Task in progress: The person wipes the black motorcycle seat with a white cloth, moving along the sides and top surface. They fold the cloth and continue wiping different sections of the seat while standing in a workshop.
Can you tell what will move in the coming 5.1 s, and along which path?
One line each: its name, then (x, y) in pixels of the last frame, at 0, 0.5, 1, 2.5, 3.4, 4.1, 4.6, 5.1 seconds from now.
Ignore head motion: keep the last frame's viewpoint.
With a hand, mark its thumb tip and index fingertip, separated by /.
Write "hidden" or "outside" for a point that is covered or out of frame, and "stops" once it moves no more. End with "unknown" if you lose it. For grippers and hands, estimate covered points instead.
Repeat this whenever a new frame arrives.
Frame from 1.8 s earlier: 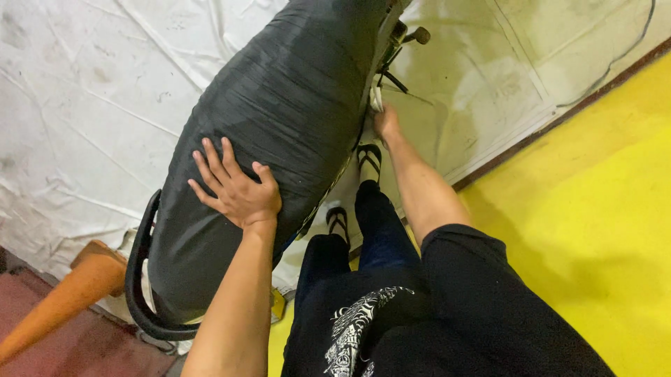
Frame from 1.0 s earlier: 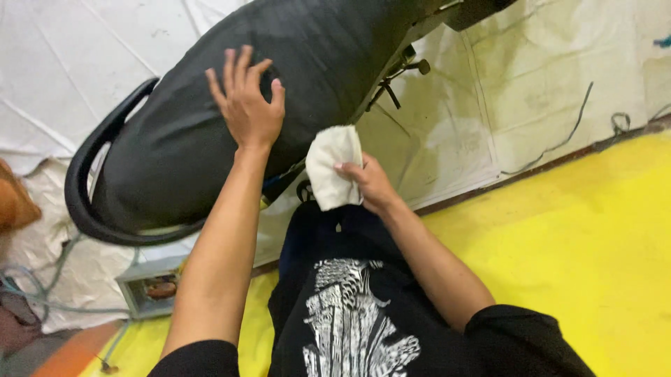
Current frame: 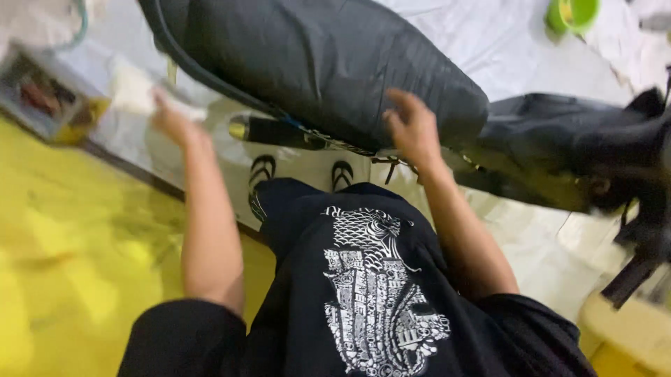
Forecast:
white cleaning cloth: (138, 91) (307, 152) (240, 122) (247, 138) (253, 140) (293, 149) (323, 151) (256, 142)
left hand: (156, 71)/(164, 88) (325, 157)/(315, 153) (262, 124)/(252, 126) (265, 136)/(267, 138) (253, 133)/(254, 134) (301, 156)/(288, 150) (337, 159)/(330, 157) (279, 137)/(279, 137)
right hand: (386, 117)/(387, 95) (381, 134)/(388, 81) (380, 132)/(389, 80) stops

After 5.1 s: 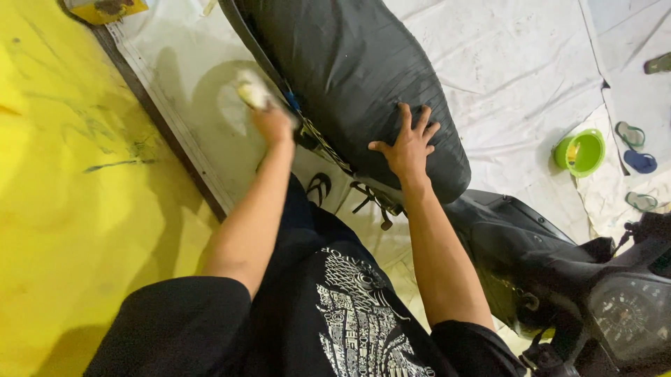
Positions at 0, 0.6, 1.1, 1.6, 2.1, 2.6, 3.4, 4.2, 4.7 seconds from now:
white cleaning cloth: (253, 94) (273, 109) (291, 118) (219, 13) (322, 153) (333, 175) (313, 163) (295, 155) (326, 177)
left hand: (276, 101)/(276, 104) (273, 111)/(272, 114) (303, 134)/(295, 128) (233, 35)/(226, 30) (317, 152)/(318, 154) (266, 96)/(268, 97) (268, 88)/(271, 88) (229, 96)/(226, 98) (220, 102)/(215, 105)
right hand: (370, 147)/(402, 105) (372, 147)/(402, 107) (369, 147)/(403, 109) (370, 148)/(399, 128) (298, 151)/(319, 154) (343, 166)/(345, 181) (326, 169)/(340, 177) (299, 157)/(298, 163) (338, 171)/(334, 173)

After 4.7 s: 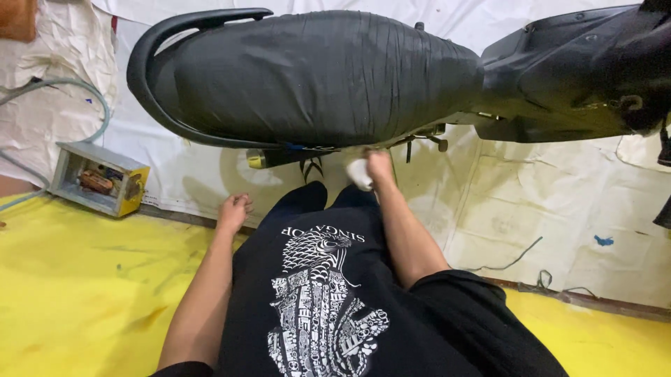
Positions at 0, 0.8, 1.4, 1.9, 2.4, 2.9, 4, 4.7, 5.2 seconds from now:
white cleaning cloth: (360, 173) (351, 176) (296, 178) (335, 174) (366, 167) (328, 181) (369, 165) (290, 161) (283, 162)
left hand: (248, 195)/(246, 198) (243, 193)/(243, 193) (235, 197)/(243, 192) (231, 215)/(234, 209) (235, 222)/(246, 219) (294, 197)/(289, 190) (367, 162)/(359, 158) (301, 162)/(295, 162) (285, 155)/(288, 157)
right hand: (364, 162)/(362, 163) (358, 162)/(358, 163) (290, 176)/(290, 172) (339, 161)/(340, 168) (374, 151)/(375, 156) (336, 169)/(339, 168) (346, 92)/(359, 106) stops

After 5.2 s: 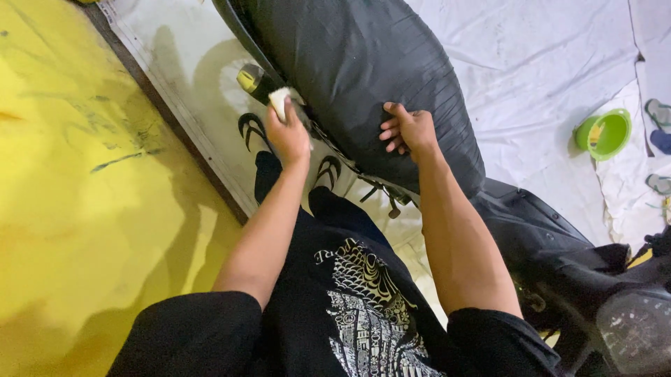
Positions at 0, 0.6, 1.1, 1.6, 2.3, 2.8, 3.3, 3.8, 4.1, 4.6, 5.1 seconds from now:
white cleaning cloth: (281, 104) (336, 167) (326, 152) (264, 112) (326, 167) (311, 137) (259, 92) (347, 203) (263, 112) (320, 147) (299, 120)
left hand: (289, 101)/(288, 105) (342, 153)/(331, 150) (340, 153)/(327, 144) (253, 99)/(255, 102) (320, 148)/(316, 146) (325, 146)/(309, 134) (250, 65)/(252, 75) (352, 185)/(351, 185) (274, 101)/(272, 105) (336, 147)/(327, 144) (313, 119)/(301, 115)

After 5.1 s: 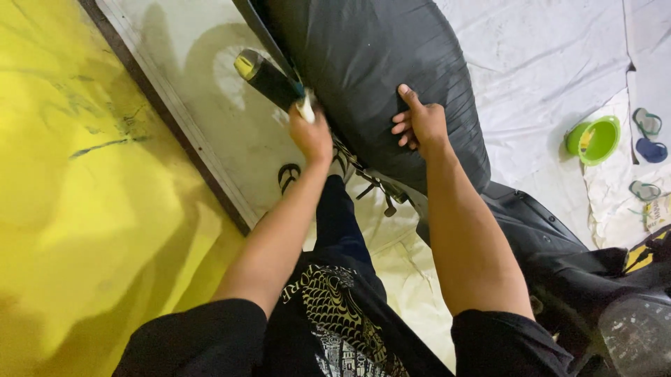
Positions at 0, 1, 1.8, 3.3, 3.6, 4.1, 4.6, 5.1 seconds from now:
white cleaning cloth: (305, 108) (297, 106) (280, 87) (398, 222) (350, 180) (330, 160) (342, 145) (370, 193)
left hand: (320, 108)/(308, 103) (308, 113)/(300, 110) (274, 61)/(276, 82) (463, 118)/(484, 91) (462, 116)/(487, 92) (459, 116)/(485, 92) (459, 119)/(482, 97) (459, 119)/(482, 97)
right hand: (405, 88)/(400, 120) (404, 87)/(399, 118) (405, 84)/(400, 117) (401, 228)/(407, 222) (359, 177)/(368, 184) (333, 170)/(339, 164) (330, 145)/(347, 143) (366, 198)/(375, 200)

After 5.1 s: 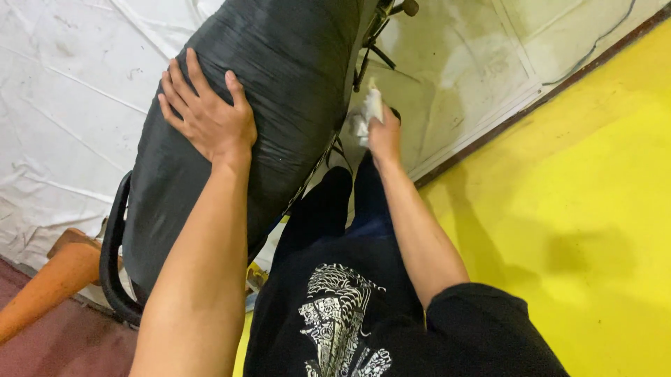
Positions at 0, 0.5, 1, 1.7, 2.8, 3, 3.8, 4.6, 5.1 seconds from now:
white cleaning cloth: (368, 113) (309, 217) (334, 148) (338, 150) (364, 117) (335, 147) (305, 194) (286, 226) (319, 173)
right hand: (373, 122)/(377, 98) (316, 203)/(304, 201) (339, 157)/(334, 142) (339, 150)/(338, 132) (362, 128)/(371, 101) (320, 179)/(330, 147) (297, 223)/(302, 189) (289, 256)/(283, 233) (318, 197)/(327, 167)

